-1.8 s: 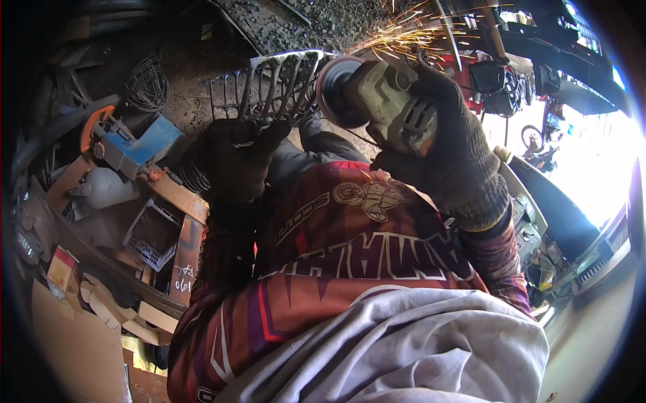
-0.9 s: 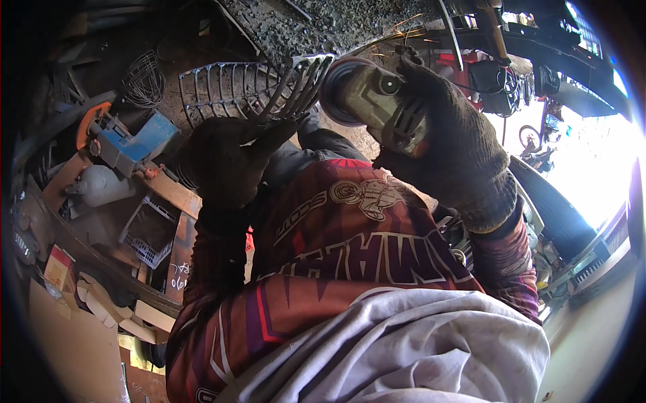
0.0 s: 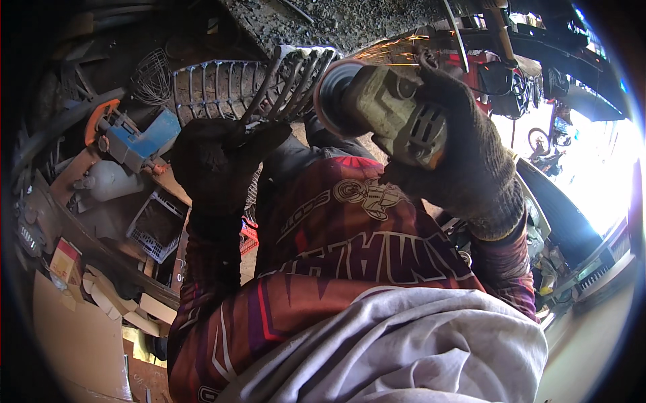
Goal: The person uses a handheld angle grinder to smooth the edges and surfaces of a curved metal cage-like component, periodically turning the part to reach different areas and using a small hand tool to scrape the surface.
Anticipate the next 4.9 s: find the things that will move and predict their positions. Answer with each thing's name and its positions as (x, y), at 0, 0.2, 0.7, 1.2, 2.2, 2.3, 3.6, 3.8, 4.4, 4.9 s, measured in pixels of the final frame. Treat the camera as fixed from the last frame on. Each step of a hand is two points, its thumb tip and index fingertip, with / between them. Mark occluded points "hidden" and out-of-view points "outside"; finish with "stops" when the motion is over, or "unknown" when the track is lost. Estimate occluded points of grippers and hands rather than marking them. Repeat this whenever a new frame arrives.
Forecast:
orange and grey angle grinder: (392, 113) (393, 110) (392, 107) (393, 92) (370, 105) (366, 114) (397, 112) (404, 121) (456, 152) (461, 195)
curved metal rod cage: (262, 87) (263, 85) (269, 79) (268, 76) (266, 72) (267, 74) (282, 71) (288, 71) (273, 88) (329, 109)
left hand: (275, 133)/(235, 130) (275, 132)/(235, 130) (263, 123)/(228, 127) (255, 116)/(223, 110) (258, 107)/(227, 108) (258, 110)/(228, 109) (263, 103)/(254, 99) (268, 89)/(265, 75) (197, 151)/(207, 130) (305, 188)/(318, 167)
right hand: (399, 170)/(421, 78) (399, 165)/(421, 73) (395, 166)/(420, 75) (388, 149)/(422, 60) (378, 163)/(400, 63) (377, 170)/(396, 73) (392, 167)/(431, 81) (389, 172)/(432, 93) (442, 218)/(479, 113) (457, 233)/(480, 150)

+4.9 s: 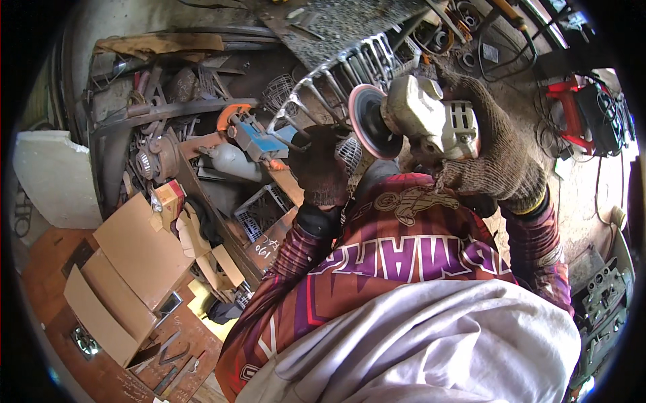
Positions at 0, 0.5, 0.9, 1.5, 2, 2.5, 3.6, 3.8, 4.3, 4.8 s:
orange and grey angle grinder: (424, 123) (467, 144) (483, 150) (464, 148) (457, 118) (442, 123) (476, 99) (471, 100) (482, 102) (466, 113)
curved metal rod cage: (335, 86) (379, 84) (372, 85) (358, 78) (347, 68) (353, 71) (344, 107) (345, 110) (354, 109) (342, 115)
left hand: (325, 143)/(331, 126) (370, 141)/(373, 139) (371, 144)/(362, 132) (368, 139)/(352, 127) (367, 129)/(347, 115) (354, 133)/(354, 120) (337, 142)/(317, 137) (340, 144)/(320, 139) (344, 152)/(324, 141) (341, 144)/(326, 141)
right hand: (434, 173)/(441, 80) (473, 188)/(477, 117) (499, 190)/(474, 105) (468, 190)/(468, 101) (471, 158)/(450, 76) (449, 172)/(450, 76) (480, 138)/(487, 65) (478, 143)/(486, 65) (486, 153)/(488, 62) (474, 163)/(485, 75)

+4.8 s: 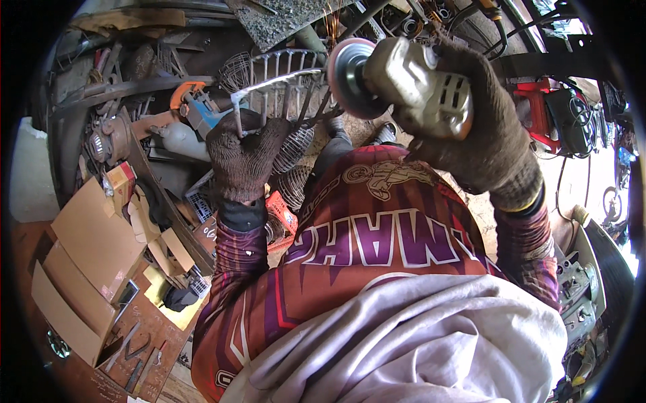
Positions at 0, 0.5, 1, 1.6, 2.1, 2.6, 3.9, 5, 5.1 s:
orange and grey angle grinder: (416, 89) (418, 101) (359, 73) (320, 56) (318, 50) (313, 55) (323, 53) (321, 47) (321, 47)
curved metal rod cage: (283, 89) (289, 82) (271, 64) (275, 62) stops
left hand: (278, 120)/(263, 116) (261, 94)/(259, 95) (250, 68)/(255, 68) (265, 67)/(261, 74) (264, 71)/(260, 78) (264, 71)/(258, 79) (257, 76)/(253, 73) stops
right hand: (422, 143)/(442, 50) (415, 139)/(445, 69) (360, 112)/(379, 44) (317, 95)/(334, 31) (319, 91)/(333, 23) (316, 94)/(327, 20) (326, 92)/(337, 22) (325, 89)/(328, 18) (324, 90)/(329, 19)

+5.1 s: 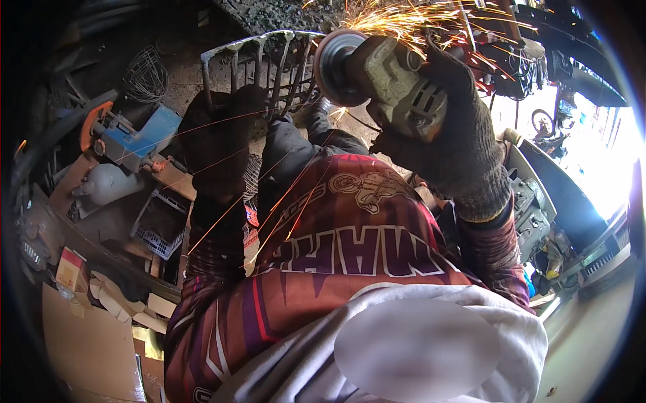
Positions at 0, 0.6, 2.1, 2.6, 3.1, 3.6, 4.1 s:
orange and grey angle grinder: (394, 85) (395, 88) (471, 122) (440, 117) (413, 105) (397, 105) (427, 129)
curved metal rod cage: (268, 73) (272, 74) (283, 75) (280, 71) (273, 74) (267, 77) (248, 94)
left hand: (252, 98)/(241, 96) (250, 98)/(241, 96) (250, 91)/(239, 103) (249, 84)/(241, 91) (259, 106)/(241, 100) (263, 110)/(249, 104) (268, 135)/(223, 153)
right hand: (390, 140)/(424, 55) (393, 140)/(428, 56) (495, 122)/(459, 84) (459, 172)/(427, 118) (400, 170)/(419, 102) (399, 177)/(419, 103) (422, 212)/(442, 133)

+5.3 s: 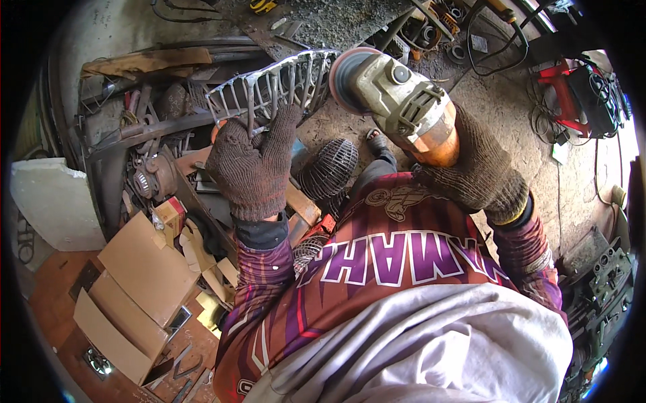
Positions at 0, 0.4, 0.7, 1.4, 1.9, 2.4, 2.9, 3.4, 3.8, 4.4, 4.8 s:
orange and grey angle grinder: (402, 106) (397, 105) (396, 108) (394, 94) (393, 92) (388, 99) (387, 101) (380, 105) (378, 107) stops
curved metal rod cage: (273, 89) (270, 88) (270, 90) (269, 88) (267, 89) (266, 88) (266, 89) (263, 89) (261, 92) (261, 94) (258, 97)
left hand: (296, 108)/(263, 112) (296, 115)/(263, 119) (295, 118)/(264, 133) (277, 117)/(249, 125) (279, 118)/(249, 126) (279, 117)/(252, 126) (273, 120)/(250, 121) (272, 118)/(249, 121) (271, 119)/(248, 123) (271, 120)/(246, 118) (265, 123)/(244, 123)
right hand: (418, 176)/(425, 104) (414, 173)/(417, 96) (420, 176)/(414, 101) (420, 168)/(414, 87) (415, 166)/(410, 87) (414, 167)/(412, 88) (419, 169)/(418, 90) (409, 172)/(405, 92) (409, 173)/(403, 91) (413, 173)/(406, 91) (415, 173)/(409, 90)

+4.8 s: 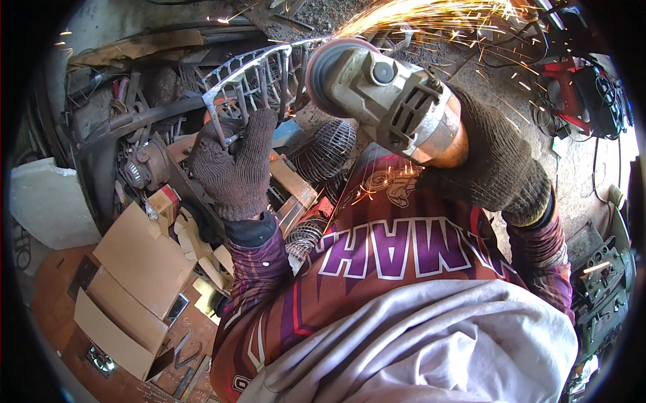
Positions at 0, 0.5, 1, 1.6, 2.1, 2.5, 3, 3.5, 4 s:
orange and grey angle grinder: (394, 103) (394, 98) (397, 96) (387, 89) (351, 83) (339, 90) (332, 96) (425, 86) (416, 105)
curved metal rod cage: (256, 83) (254, 84) (257, 79) (241, 82) (222, 96) (220, 102) (222, 104) (252, 112) (331, 92)
left hand: (265, 113)/(241, 112) (257, 115)/(239, 116) (256, 112)/(237, 112) (230, 115)/(224, 116) (217, 126)/(209, 124) (227, 145)/(208, 130) (232, 144)/(213, 131) (203, 124)/(202, 118) (316, 122)/(309, 118)
right hand: (431, 174)/(430, 84) (426, 175)/(420, 84) (431, 171)/(436, 85) (414, 183)/(402, 86) (393, 170)/(379, 82) (383, 183)/(367, 87) (378, 186)/(356, 94) (443, 166)/(449, 94) (435, 177)/(436, 104)

